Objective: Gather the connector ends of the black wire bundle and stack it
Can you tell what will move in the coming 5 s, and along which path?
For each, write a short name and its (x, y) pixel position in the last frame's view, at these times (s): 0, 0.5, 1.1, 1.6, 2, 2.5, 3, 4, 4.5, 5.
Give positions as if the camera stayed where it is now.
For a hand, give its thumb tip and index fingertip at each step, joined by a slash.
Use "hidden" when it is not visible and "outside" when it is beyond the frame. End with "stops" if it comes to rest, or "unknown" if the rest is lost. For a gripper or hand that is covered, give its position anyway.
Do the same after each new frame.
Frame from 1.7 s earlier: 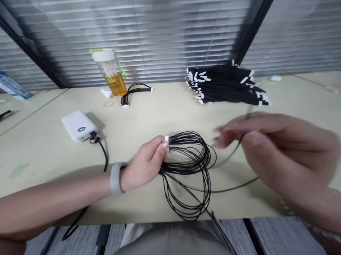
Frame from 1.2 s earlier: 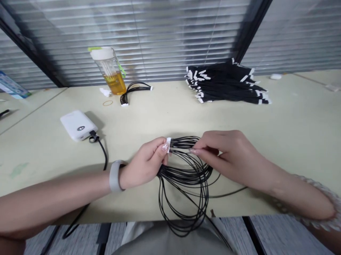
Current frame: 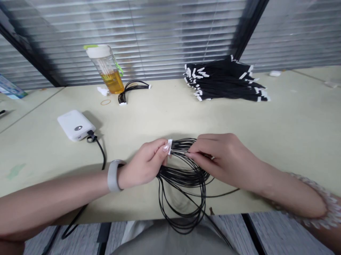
black wire bundle with white connectors: (183, 176) (184, 176) (180, 168) (180, 165) (179, 164) (180, 164) (183, 170) (185, 177) stops
left hand: (170, 146)/(166, 163) (172, 148)/(167, 164) (164, 138)/(161, 154) (164, 138)/(161, 154) (164, 138)/(162, 154) (164, 137)/(161, 154) (168, 143)/(164, 159) (172, 152)/(167, 163) (173, 153)/(167, 163) (174, 154)/(167, 165)
right hand: (193, 153)/(196, 161) (192, 153)/(196, 161) (190, 159)/(207, 169) (183, 180)/(191, 190) (186, 178)/(194, 188) (208, 153)/(211, 158) (212, 138)/(207, 116) (183, 152)/(198, 163) (182, 153)/(197, 164) (181, 156)/(190, 166)

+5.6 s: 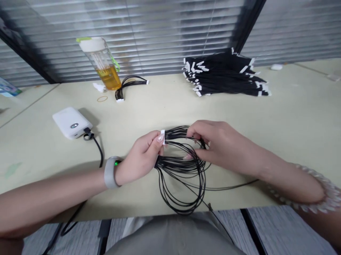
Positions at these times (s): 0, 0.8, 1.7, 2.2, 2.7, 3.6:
black wire bundle with white connectors: (181, 166) (178, 155) (178, 155) (179, 156) (178, 157) (180, 174)
left hand: (165, 135)/(161, 153) (157, 128)/(157, 144) (156, 128)/(157, 145) (156, 128)/(157, 144) (159, 129)/(158, 147) (166, 142)/(163, 159)
right hand: (189, 149)/(191, 142) (197, 178)/(201, 190) (193, 185)/(195, 200) (197, 174)/(200, 183) (244, 127)/(234, 94) (189, 150)/(194, 160)

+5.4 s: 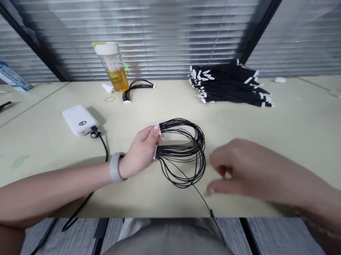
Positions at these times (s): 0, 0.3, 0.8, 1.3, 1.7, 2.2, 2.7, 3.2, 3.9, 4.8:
black wire bundle with white connectors: (181, 151) (181, 151) (184, 162) (187, 174) (187, 175) stops
left hand: (159, 125)/(160, 142) (158, 125)/(160, 141) (165, 133)/(164, 150) (172, 149)/(168, 160) (173, 150)/(168, 161) stops
right hand: (203, 189)/(225, 181) (225, 159)/(227, 165) (234, 132)/(244, 97) (188, 152)/(197, 163) (185, 153)/(201, 166) (186, 153)/(200, 165) (187, 151)/(202, 164) (187, 152)/(201, 163) (187, 150)/(204, 162) (185, 152)/(200, 164)

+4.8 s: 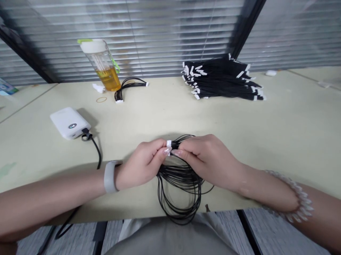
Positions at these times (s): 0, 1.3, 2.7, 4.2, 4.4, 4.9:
black wire bundle with white connectors: (181, 174) (179, 164) (180, 168) (177, 165) stops
left hand: (168, 148)/(163, 160) (158, 138)/(157, 153) (159, 147)/(157, 158) (155, 142)/(157, 155) (157, 145)/(156, 156) (158, 145)/(157, 156)
right hand: (177, 150)/(192, 161) (199, 146)/(205, 147) (200, 153)/(199, 161) (187, 150)/(185, 154) (185, 147)/(182, 154) (186, 146)/(188, 148)

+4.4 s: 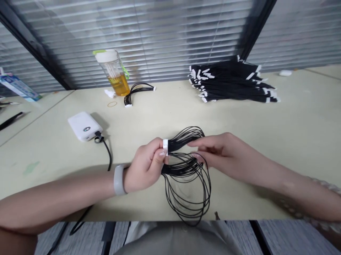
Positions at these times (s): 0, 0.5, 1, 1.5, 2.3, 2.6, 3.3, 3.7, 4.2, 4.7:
right hand: (194, 152)/(191, 159) (195, 151)/(197, 153) (197, 153)/(197, 164) (195, 157)/(200, 171) (197, 155)/(209, 168) (200, 154)/(201, 157) (195, 155)/(194, 162) (195, 161)/(205, 171) (203, 158)/(204, 166) (202, 159)/(208, 159)

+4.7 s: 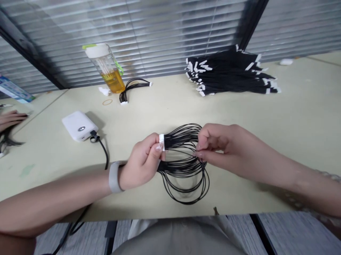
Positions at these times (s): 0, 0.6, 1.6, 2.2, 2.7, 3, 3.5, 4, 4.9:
right hand: (199, 155)/(205, 154) (200, 152)/(199, 158) (198, 154)/(193, 155) (202, 168)/(203, 158) (195, 165)/(199, 161) (196, 164)/(198, 159) (196, 166)/(197, 160) (200, 170)/(197, 162) (185, 186)/(187, 160)

